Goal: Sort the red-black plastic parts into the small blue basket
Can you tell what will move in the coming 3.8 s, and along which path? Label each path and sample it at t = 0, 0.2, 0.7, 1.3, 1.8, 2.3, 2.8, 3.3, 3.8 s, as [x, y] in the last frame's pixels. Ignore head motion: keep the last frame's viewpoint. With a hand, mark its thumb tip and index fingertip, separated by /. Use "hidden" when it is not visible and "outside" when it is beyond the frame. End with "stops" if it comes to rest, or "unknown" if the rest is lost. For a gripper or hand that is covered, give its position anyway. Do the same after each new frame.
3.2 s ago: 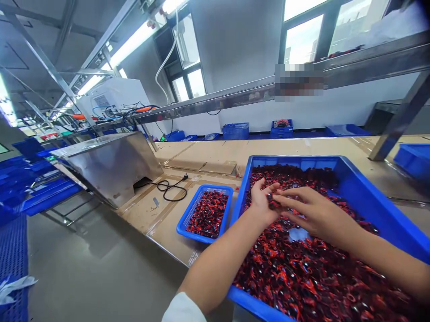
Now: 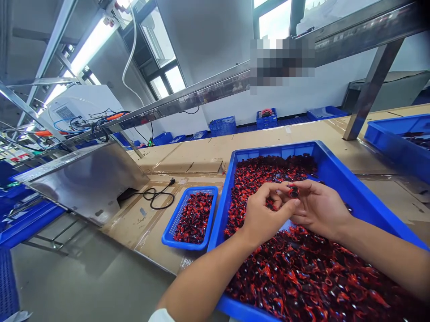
red-black plastic part: [294, 191] [292, 190] [290, 188] [297, 197] [268, 190] [277, 190] [283, 185] [286, 190] [281, 187]
left hand: [300, 202]/[290, 192] [297, 200]/[286, 191] [294, 197]/[284, 189] [299, 206]/[295, 199] [255, 171]/[272, 187] [271, 198]/[274, 183] [276, 178]/[280, 191] [267, 174]/[278, 197] [282, 190]/[281, 193]
right hand: [291, 185]/[284, 190] [288, 182]/[282, 187] [287, 179]/[283, 188] [285, 187]/[287, 199] [270, 192]/[270, 192] [277, 194]/[274, 189] [284, 190]/[278, 185] [281, 195]/[284, 195] [280, 186]/[279, 185]

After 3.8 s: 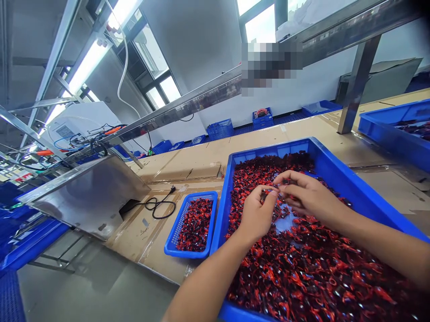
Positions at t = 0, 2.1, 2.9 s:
left hand: [277, 191]/[278, 194] [270, 201]/[268, 199] [280, 202]/[278, 185]

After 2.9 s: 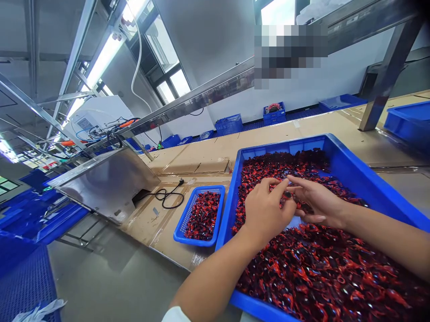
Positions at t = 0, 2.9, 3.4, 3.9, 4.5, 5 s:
left hand: [289, 198]/[288, 181] [374, 318]/[340, 292] outside/[332, 295] [357, 245]/[345, 253] [286, 194]/[297, 191] unknown
right hand: [281, 177]/[284, 196] [310, 214]/[314, 215] unknown

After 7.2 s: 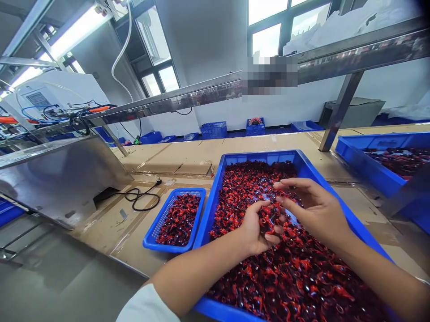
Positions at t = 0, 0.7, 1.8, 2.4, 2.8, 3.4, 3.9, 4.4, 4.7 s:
handful of red-black plastic parts: [269, 220] [274, 226] [269, 218] [264, 212] [268, 215] stops
small bunch of red-black plastic parts: hidden [289, 193] [298, 194] hidden hidden [282, 205] [285, 200] [306, 193] [306, 203]
left hand: [272, 201]/[280, 211] [280, 208]/[284, 218] [269, 202]/[279, 209] [265, 195]/[269, 204] [268, 194]/[272, 210] [266, 197]/[271, 204] [267, 197]/[275, 207] stops
right hand: [277, 196]/[280, 183] [288, 200]/[280, 178] [294, 188]/[284, 181] [265, 208]/[265, 203] [269, 211]/[265, 209] [275, 206]/[272, 199] [279, 201]/[276, 195] [292, 179]/[303, 193] [290, 185]/[293, 197]

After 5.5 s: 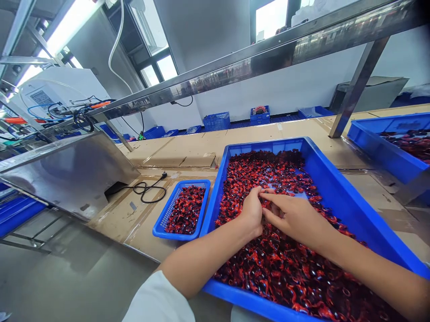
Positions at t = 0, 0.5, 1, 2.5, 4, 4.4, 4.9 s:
handful of red-black plastic parts: [265, 206] [264, 198] hidden [266, 199] [265, 198] [267, 198] [271, 198]
small bunch of red-black plastic parts: hidden hidden hidden [304, 190] [299, 196] [295, 199] [290, 202]
right hand: [266, 209]/[257, 202] [265, 204]/[263, 196] [267, 207]/[260, 201] [301, 179]/[295, 185] [283, 175]/[285, 189] [270, 198]/[270, 199] [272, 184]/[278, 194]

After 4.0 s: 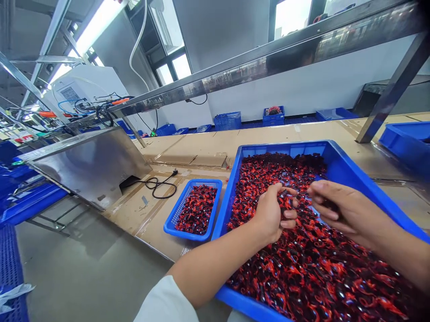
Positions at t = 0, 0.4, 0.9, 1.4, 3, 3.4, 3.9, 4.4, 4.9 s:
small bunch of red-black plastic parts: [329, 205] [323, 208] [317, 211] [322, 209] [196, 211] hidden hidden hidden hidden
left hand: [284, 186]/[292, 192] [300, 183]/[291, 196] [305, 182]/[288, 195] [294, 176]/[285, 194] unknown
right hand: [310, 180]/[309, 196] [292, 204]/[291, 205] [297, 189]/[301, 201] [302, 184]/[304, 204] [184, 216]/[194, 211] [252, 176]/[255, 176] [275, 212]/[270, 196] [285, 209]/[278, 203] [295, 205]/[287, 203]

